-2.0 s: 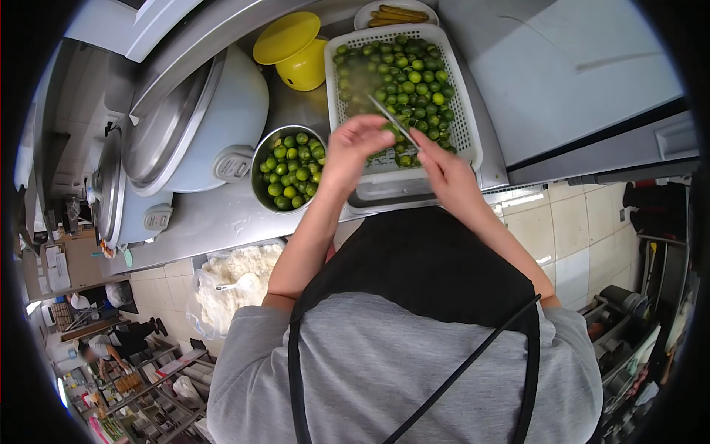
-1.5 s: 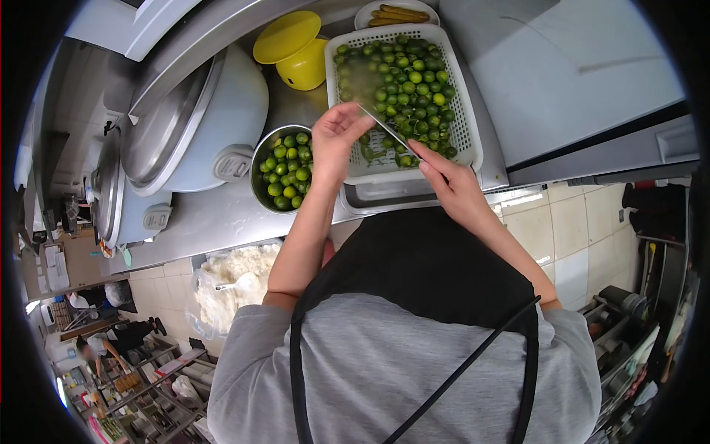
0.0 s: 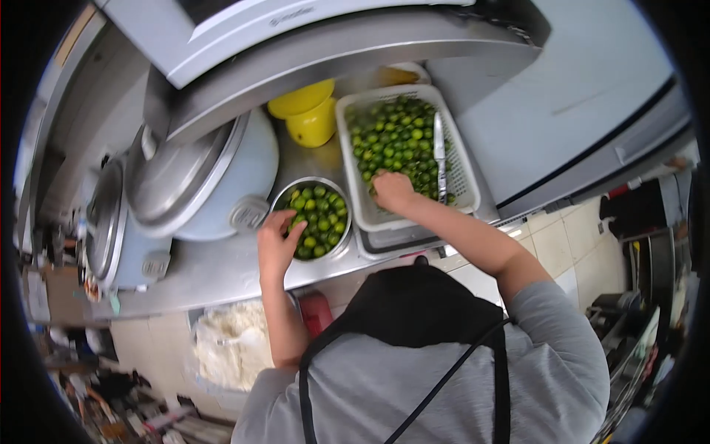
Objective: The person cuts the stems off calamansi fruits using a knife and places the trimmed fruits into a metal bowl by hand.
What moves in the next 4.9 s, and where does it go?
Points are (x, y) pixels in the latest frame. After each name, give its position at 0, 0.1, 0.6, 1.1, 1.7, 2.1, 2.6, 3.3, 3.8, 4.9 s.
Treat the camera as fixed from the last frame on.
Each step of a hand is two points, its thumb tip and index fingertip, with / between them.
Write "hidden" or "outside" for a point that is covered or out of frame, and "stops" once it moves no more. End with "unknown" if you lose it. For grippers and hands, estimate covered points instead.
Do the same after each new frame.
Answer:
small steel knife: (440, 155) (440, 155) (440, 155) (440, 155) (440, 155) (440, 155) (440, 155) (438, 147) (441, 153) (422, 180)
calamansi scrap with leaf: hidden (385, 187) (563, 228) (582, 356) hidden hidden hidden hidden hidden hidden
left hand: (300, 224)/(292, 214) (311, 217)/(303, 206) (414, 202)/(409, 186) (432, 179)/(422, 176) (466, 207)/(454, 198) (438, 201)/(429, 195) (378, 210)/(375, 200) (390, 197)/(386, 195) (397, 187)/(392, 177) (400, 180)/(399, 167)
right hand: (377, 197)/(380, 187) (388, 193)/(392, 184) (567, 231)/(562, 231) (583, 358)/(578, 358) (619, 383)/(617, 384) (560, 285)/(556, 286) (472, 235)/(470, 220) (442, 180)/(446, 161) (455, 189)/(453, 166) (436, 198)/(428, 188)

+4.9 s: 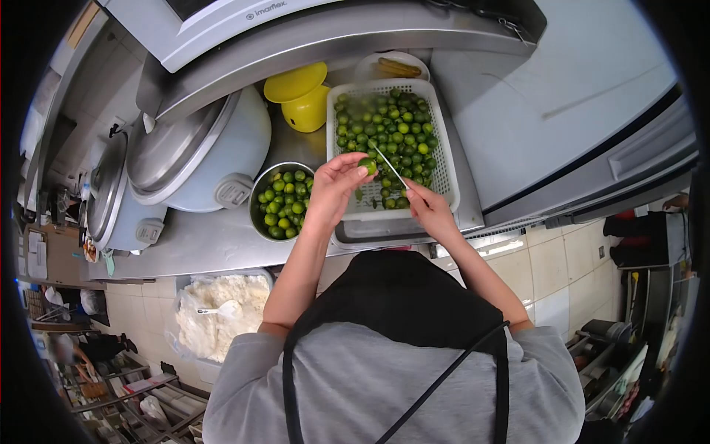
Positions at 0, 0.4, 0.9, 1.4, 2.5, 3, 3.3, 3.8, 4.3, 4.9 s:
small steel knife: (396, 174) (383, 185) (384, 173) (415, 176) (378, 177) (377, 187) (372, 172) (400, 178) stops
green calamansi fruit: hidden hidden hidden hidden (349, 176) (339, 171) (352, 180) (289, 178) hidden hidden
green calamansi fruit: hidden hidden hidden hidden hidden hidden hidden hidden (364, 162) (373, 174)
left hand: (363, 171)/(365, 158) (356, 164)/(355, 152) (357, 162)/(361, 157) (373, 174)/(373, 174) (358, 174)/(358, 165) (357, 170)/(353, 156) (370, 179)/(366, 167) (302, 181)/(297, 171) (365, 172)/(361, 161) (369, 177)/(370, 163)
right hand: (406, 195)/(402, 183) (408, 214)/(402, 194) (409, 205)/(403, 187) (433, 208)/(431, 190) (402, 207)/(395, 189) (405, 220)/(399, 200) (399, 204)/(393, 183) (421, 206)/(416, 187) (419, 205)/(415, 185) (414, 203)/(410, 190)

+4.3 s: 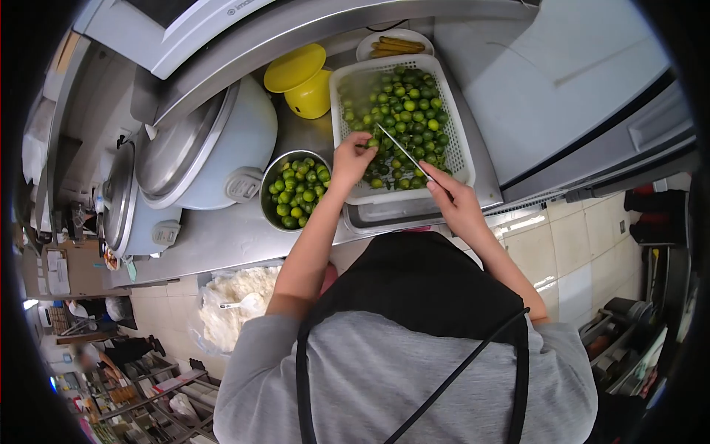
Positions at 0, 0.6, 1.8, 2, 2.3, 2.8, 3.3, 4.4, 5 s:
small steel knife: (408, 155) (412, 155) (407, 159) (397, 158) (411, 155) (383, 167) (393, 163) (407, 157) (404, 155)
green calamansi fruit: (372, 143) (379, 156) hidden hidden hidden hidden hidden hidden hidden
left hand: (374, 154)/(369, 142) (375, 159)/(376, 144) (326, 178)/(325, 171) (366, 170)/(368, 167) (377, 165)/(381, 152) (364, 162)/(365, 151) (374, 160)/(369, 146) (359, 166)/(357, 165) (374, 159)/(375, 150)
right hand: (430, 185)/(425, 164) (426, 182)/(421, 169) (430, 186)/(424, 166) (421, 186)/(415, 165) (431, 185)/(428, 163) (410, 193)/(403, 173) (420, 191)/(414, 172) (431, 184)/(426, 165) (428, 183)/(423, 163)

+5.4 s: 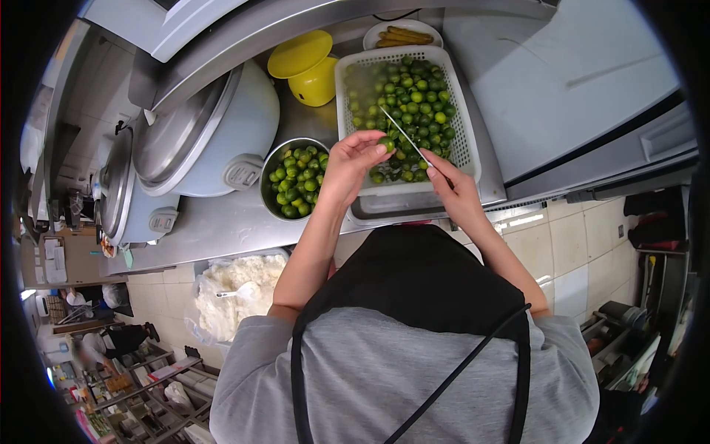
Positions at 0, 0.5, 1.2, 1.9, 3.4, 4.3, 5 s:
small steel knife: (410, 141) (394, 146) (418, 144) (398, 151) (420, 153) (412, 150) (404, 137)
left hand: (381, 148)/(384, 137) (388, 149)/(385, 137) (368, 158)/(366, 154) (365, 140)/(365, 125) (309, 172)/(310, 163) (371, 147)/(370, 134) (385, 148)/(381, 133)
right hand: (429, 171)/(424, 153) (421, 176)/(415, 154) (441, 176)/(436, 154) (425, 183)/(419, 161) (442, 182)/(436, 160) (436, 181)/(431, 160) (432, 166)/(427, 146)

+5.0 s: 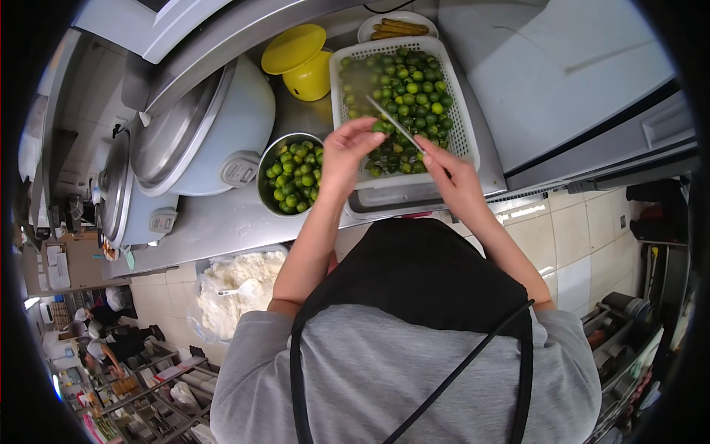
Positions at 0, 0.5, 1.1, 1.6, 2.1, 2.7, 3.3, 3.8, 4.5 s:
small steel knife: (399, 128) (386, 132) (420, 136) (419, 132) (402, 136) (397, 142) (397, 150) (407, 137) (396, 151)
green calamansi fruit: hidden hidden hidden (378, 131) (378, 135) (372, 122) (310, 141) hidden hidden
left hand: (380, 139)/(376, 124) (375, 134)/(372, 123) (366, 159)/(369, 155) (376, 134)/(377, 123) (377, 140)/(375, 125) (378, 130)/(370, 117) (304, 144)/(305, 131) (376, 166)/(379, 160) (365, 132)/(364, 123)
right hand: (429, 157)/(423, 136) (415, 161)/(409, 142) (437, 158)/(446, 127) (440, 161)/(435, 141) (424, 161)/(416, 147) (427, 174)/(419, 152) (426, 178)/(419, 158) (432, 167)/(427, 146) (421, 180)/(415, 157)

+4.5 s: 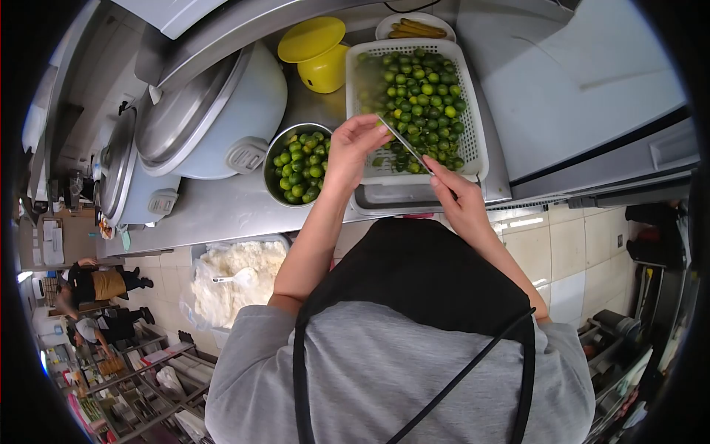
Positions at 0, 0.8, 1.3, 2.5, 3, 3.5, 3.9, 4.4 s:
small steel knife: (410, 149) (405, 151) (397, 154) (418, 139) (417, 140) (420, 142) (413, 139) (433, 138)
green calamansi fruit: (382, 124) (377, 123) (327, 124) (310, 134) (313, 134) hidden hidden hidden
left hand: (381, 128)/(381, 118) (378, 131)/(373, 116) (316, 126)/(321, 118) (305, 139)/(305, 121) (309, 140)/(309, 122) (293, 181)/(278, 153) (306, 167)/(300, 141) (391, 138)/(386, 131)
right hand: (434, 180)/(429, 157) (432, 181)/(426, 159) (423, 181)/(417, 162) (438, 171)/(435, 152) (436, 171)/(434, 153) (437, 169)/(435, 152) (432, 168)/(430, 150) (452, 169)/(449, 151)

